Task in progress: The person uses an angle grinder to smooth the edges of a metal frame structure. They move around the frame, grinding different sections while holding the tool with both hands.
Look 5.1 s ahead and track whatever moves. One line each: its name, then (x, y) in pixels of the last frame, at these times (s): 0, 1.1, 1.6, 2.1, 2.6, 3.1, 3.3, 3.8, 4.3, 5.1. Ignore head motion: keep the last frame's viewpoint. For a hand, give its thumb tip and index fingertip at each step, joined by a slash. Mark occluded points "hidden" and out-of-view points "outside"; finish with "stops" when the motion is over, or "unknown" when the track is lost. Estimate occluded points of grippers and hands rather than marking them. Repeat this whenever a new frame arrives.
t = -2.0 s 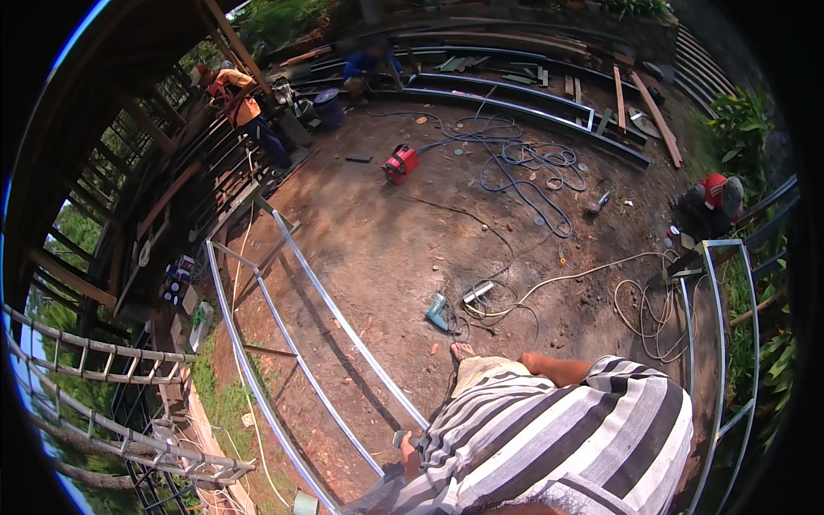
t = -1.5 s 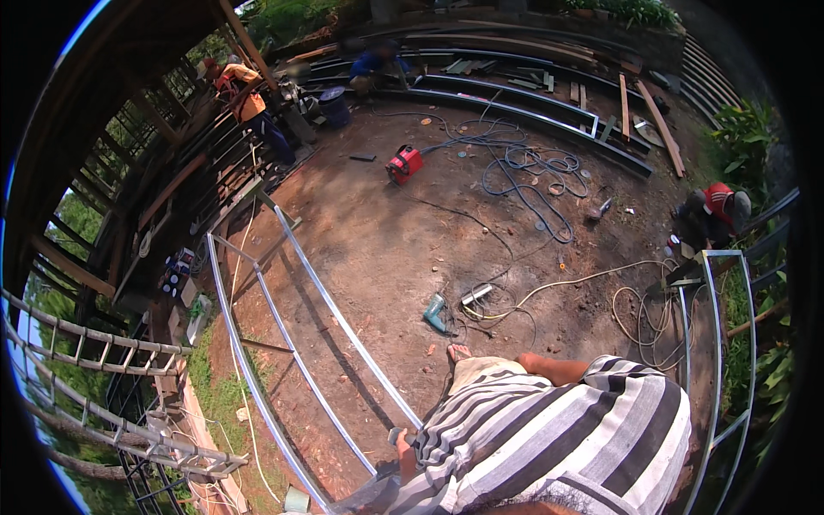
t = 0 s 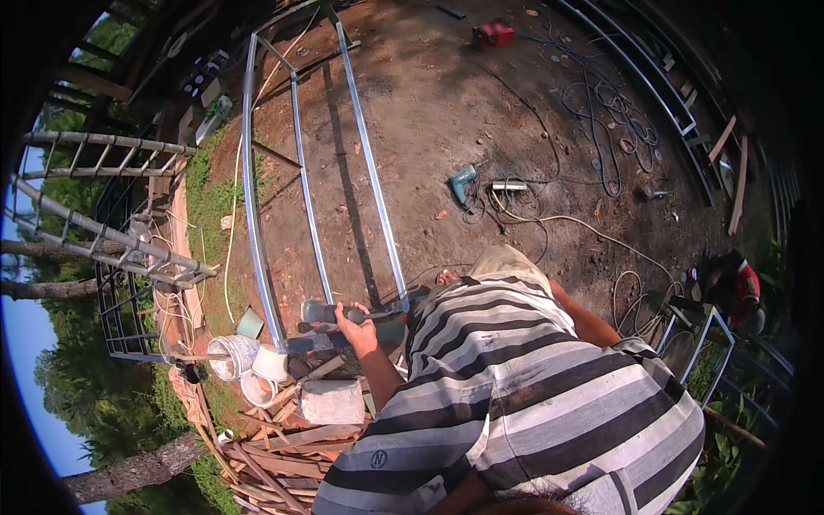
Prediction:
blue angle grinder: (328, 313) (351, 281) (381, 290) (379, 299) (367, 292) (377, 295) (377, 298) (372, 296) (374, 309) (376, 311)
left hand: (336, 305)/(344, 307) (378, 296)/(375, 308) (414, 292)/(410, 310) (405, 283)/(410, 304) (392, 269)/(398, 293) (395, 277)/(399, 300) (395, 279)/(398, 301) (391, 275)/(401, 299) (396, 287)/(408, 309) (399, 290)/(406, 315)
right hand: (530, 288)/(535, 288) (492, 190)/(493, 191) (460, 160)/(463, 163) (363, 255)/(362, 251) (360, 296)/(347, 286) (367, 302)/(362, 288) (366, 304)/(363, 292) (376, 303)/(380, 293) (384, 313)/(388, 314) (386, 317)/(391, 317)

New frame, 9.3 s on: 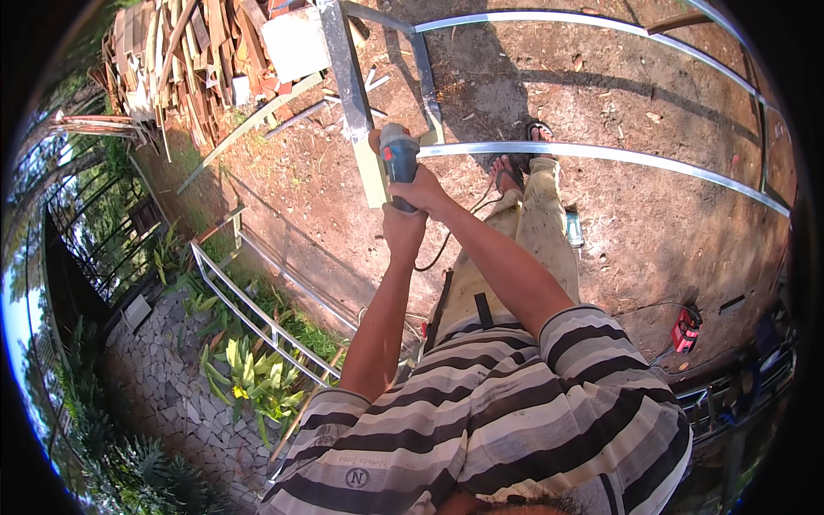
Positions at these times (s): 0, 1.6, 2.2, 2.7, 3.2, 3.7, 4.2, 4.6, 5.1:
blue angle grinder: (400, 162) (402, 166) (405, 160) (407, 166) (422, 168) (435, 127) (391, 137) (461, 166) (589, 154)
left hand: (427, 207)/(401, 210) (427, 207)/(397, 211) (431, 202)/(401, 206) (432, 205)/(407, 209) (446, 216)/(414, 217) (465, 187)/(422, 179) (419, 174)/(409, 178) (474, 185)/(462, 182) (597, 164)/(588, 164)
right hand: (390, 188)/(402, 177) (389, 189)/(394, 181) (392, 184)/(398, 176) (395, 189)/(400, 181) (406, 169)/(446, 150) (407, 124)/(457, 99) (616, 210)/(632, 200) (653, 291)/(649, 292) (674, 293)/(669, 284)

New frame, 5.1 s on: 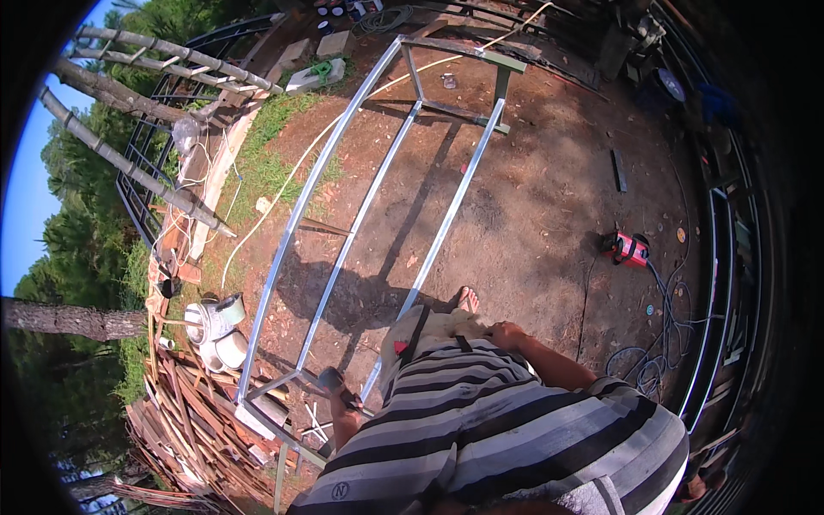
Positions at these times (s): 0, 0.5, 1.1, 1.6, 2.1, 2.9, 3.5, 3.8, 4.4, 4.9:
blue angle grinder: (336, 386) (360, 367) (435, 402) (576, 400) (642, 363) (624, 391) (617, 363) (636, 342) (662, 355) (644, 389)
long silver metal frame: (355, 232) (355, 232) (359, 245) (377, 246) (363, 250) (360, 252) (403, 270) (421, 282) (442, 296) (445, 284)
left hand: (342, 385)/(345, 386) (374, 363)/(381, 366) (446, 393)/(455, 395) (575, 386)/(585, 383) (636, 352)/(643, 344) (618, 382)/(623, 375) (614, 355)/(617, 349) (630, 338)/(634, 334) (657, 353)/(660, 351) (640, 387)/(642, 383)
right hand: (481, 340)/(484, 335) (489, 285)/(490, 282) (344, 183)/(325, 170) (333, 185)/(328, 179) (330, 180)/(328, 175) (352, 183)/(347, 173) (473, 242)/(461, 229) (511, 260)/(507, 247) (556, 283)/(553, 265) (567, 288)/(563, 270)

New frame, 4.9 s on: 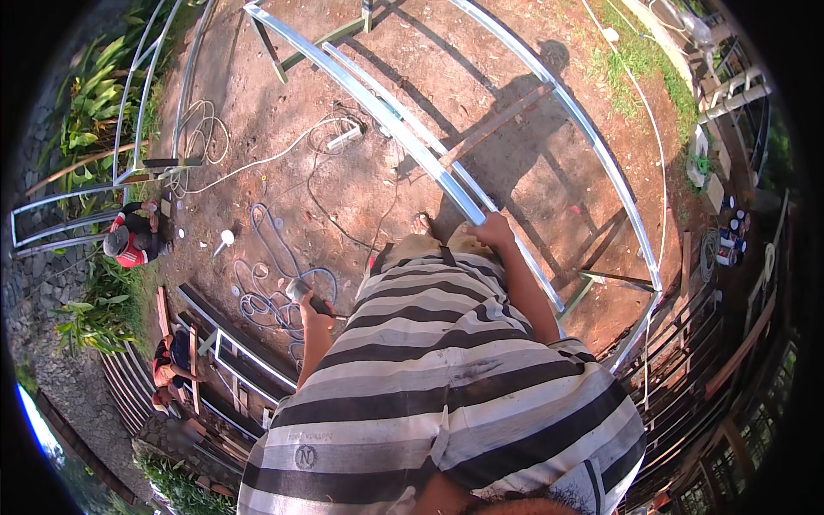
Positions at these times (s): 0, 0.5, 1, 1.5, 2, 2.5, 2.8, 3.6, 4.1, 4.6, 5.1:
blue angle grinder: (305, 295) (321, 277) (337, 249) (364, 237) (361, 216) (354, 195) (370, 196) (438, 159) (438, 204) (374, 261) (370, 257)
long silver metal frame: (487, 133) (526, 94) (543, 38) (491, 22) (471, 6) (481, 28) (508, 25) (560, 13) (551, 17) (533, 64) (536, 97)
left hand: (309, 290)/(312, 295) (321, 272)/(322, 275) (345, 245)/(347, 249) (371, 231)/(376, 240) (372, 212)/(375, 219) (368, 191)/(371, 200) (385, 190)/(386, 199) (453, 156)/(455, 163) (469, 218)/(452, 206) (383, 256)/(386, 261) (378, 259)/(381, 266)
right hand: (464, 231)/(480, 236) (496, 211)/(506, 211) (538, 161)/(545, 164) (569, 140)/(577, 143) (555, 137)/(562, 139) (555, 133)/(562, 140) (566, 125)/(575, 129) (598, 104)/(605, 108) (582, 130)/(591, 135) (556, 171)/(559, 172) (529, 189)/(532, 182)

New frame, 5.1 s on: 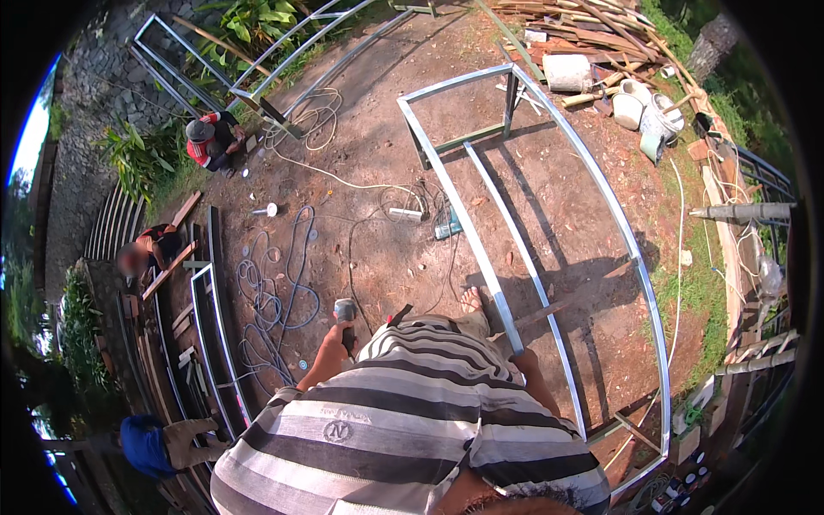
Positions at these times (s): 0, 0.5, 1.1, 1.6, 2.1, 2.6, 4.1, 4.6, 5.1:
blue angle grinder: (345, 315) (344, 346) (344, 332) (431, 333) (437, 360) (460, 359) (519, 385) (525, 362) (523, 353)
long silver metal frame: (558, 290) (566, 305) stops
left hand: (349, 322)/(347, 328) (354, 359)/(346, 362) (348, 366)/(330, 352) (427, 374)/(407, 353) (431, 400)/(411, 381) (446, 399)/(429, 374) (499, 419)/(487, 396) (487, 406)/(492, 383) (354, 401)/(356, 403)
right hand: (509, 358)/(517, 354) (520, 414)/(522, 412) (481, 416)/(482, 412) (432, 345)/(471, 327) (435, 350)/(461, 341) (465, 348)/(491, 346) (540, 361)/(559, 366) (510, 367)/(518, 367) (505, 365)/(525, 362)

